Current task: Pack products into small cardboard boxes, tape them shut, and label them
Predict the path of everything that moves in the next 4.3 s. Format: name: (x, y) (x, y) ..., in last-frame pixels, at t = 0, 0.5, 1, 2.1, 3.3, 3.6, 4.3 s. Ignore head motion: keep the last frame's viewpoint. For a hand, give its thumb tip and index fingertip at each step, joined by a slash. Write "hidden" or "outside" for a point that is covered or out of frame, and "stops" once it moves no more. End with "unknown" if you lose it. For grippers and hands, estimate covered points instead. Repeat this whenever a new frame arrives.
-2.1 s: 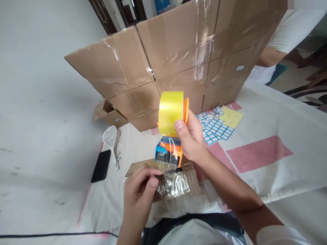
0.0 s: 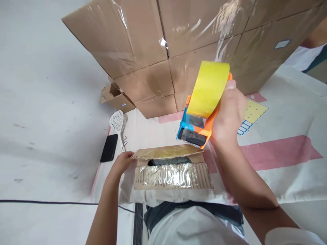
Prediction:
orange and blue tape dispenser with yellow roll: hidden hidden (188, 108) (191, 117) stops
small cardboard box with glossy taped flaps: (171, 169) (171, 169) (171, 169) (160, 163) (175, 169) (175, 168) (172, 166)
left hand: (136, 157)/(135, 160) (142, 157)/(138, 156) (136, 145)/(135, 146) (115, 229)/(150, 180) (168, 189)/(168, 173) (168, 187)/(168, 173) (165, 184)/(162, 169)

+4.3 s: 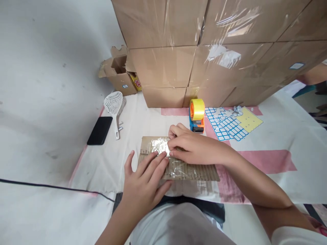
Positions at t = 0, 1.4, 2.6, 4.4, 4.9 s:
small cardboard box with glossy taped flaps: (176, 160) (173, 162) (173, 159) (187, 163) outside
left hand: (171, 176)/(169, 160) (141, 170)/(138, 154) (142, 167)/(144, 154) unknown
right hand: (171, 151)/(181, 157) (234, 119)/(233, 114) (223, 119)/(221, 118) (207, 208)/(214, 161) outside

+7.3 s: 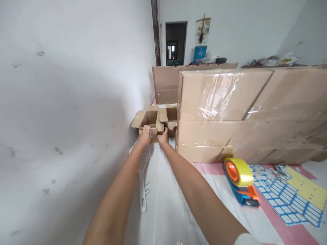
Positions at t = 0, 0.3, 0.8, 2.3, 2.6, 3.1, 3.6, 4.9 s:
small cardboard box with torn corrugated flaps: (149, 123) (141, 117) (173, 198) outside outside outside outside outside
yellow product carton: hidden (154, 132) (215, 216) outside outside (241, 238) (260, 241) (260, 241)
left hand: (155, 132)/(152, 129) (142, 127)/(144, 128) outside outside outside outside/(182, 234) outside/(203, 238) outside
right hand: (158, 134)/(163, 127) (154, 137)/(158, 126) outside/(212, 242) outside outside outside/(276, 241) outside outside/(281, 197)

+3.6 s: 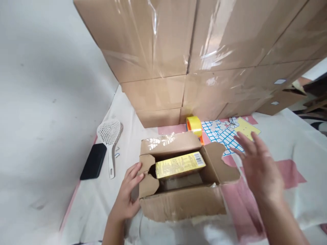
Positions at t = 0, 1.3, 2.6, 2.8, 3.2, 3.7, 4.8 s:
orange and blue tape dispenser with yellow roll: (195, 127) (195, 127) (195, 127) (195, 127) (195, 127) (213, 136) (227, 156)
small cardboard box with torn corrugated flaps: (181, 178) (182, 182) (184, 170) (183, 168) (180, 167) (172, 160) (169, 157)
left hand: (143, 190)/(144, 175) (156, 200)/(160, 202) (164, 192)/(169, 173) (169, 192)/(177, 173) (174, 189)/(178, 166) (170, 178)/(174, 161) (234, 178)/(233, 185)
right hand: (258, 152)/(252, 129) (208, 167)/(211, 139) (215, 166)/(209, 157) (215, 169)/(207, 157) (204, 137)/(205, 127) (215, 139)/(212, 134) (245, 149)/(232, 160)

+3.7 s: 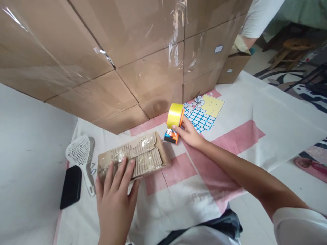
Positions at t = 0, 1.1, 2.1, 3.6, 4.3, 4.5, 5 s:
orange and blue tape dispenser with yellow roll: (174, 122) (184, 139) (190, 131) (179, 138) (185, 141) (182, 137) (179, 142)
left hand: (137, 177)/(135, 161) (191, 158)/(194, 163) (197, 176)/(197, 188) (212, 185)/(214, 194) (203, 176)/(206, 187) stops
right hand: (173, 125)/(173, 121) (194, 127)/(191, 140) (200, 116)/(193, 123) (180, 145)/(180, 123) (181, 128)/(182, 120) (181, 132)/(181, 119) (179, 128)/(177, 123)

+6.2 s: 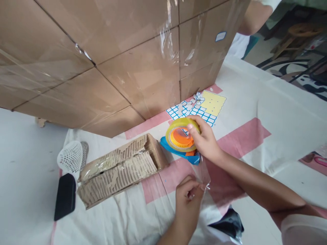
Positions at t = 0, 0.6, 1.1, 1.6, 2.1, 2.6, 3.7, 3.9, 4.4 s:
orange and blue tape dispenser with yellow roll: (182, 140) (182, 146) (182, 150) (186, 151) (195, 133) (188, 150) (143, 134) stops
left hand: (204, 182)/(204, 196) (203, 187)/(205, 196) (202, 188)/(205, 197) (191, 179)/(188, 170) (194, 185)/(196, 198) (184, 181)/(186, 186) (120, 217)/(131, 211) (124, 228)/(135, 224) (74, 230)/(75, 224)
right hand: (186, 125)/(185, 121) (176, 155)/(181, 146) (179, 151)/(174, 147) (186, 154)/(180, 152) (197, 123)/(192, 126) (202, 127)/(183, 138) (138, 155)/(144, 140) outside outside

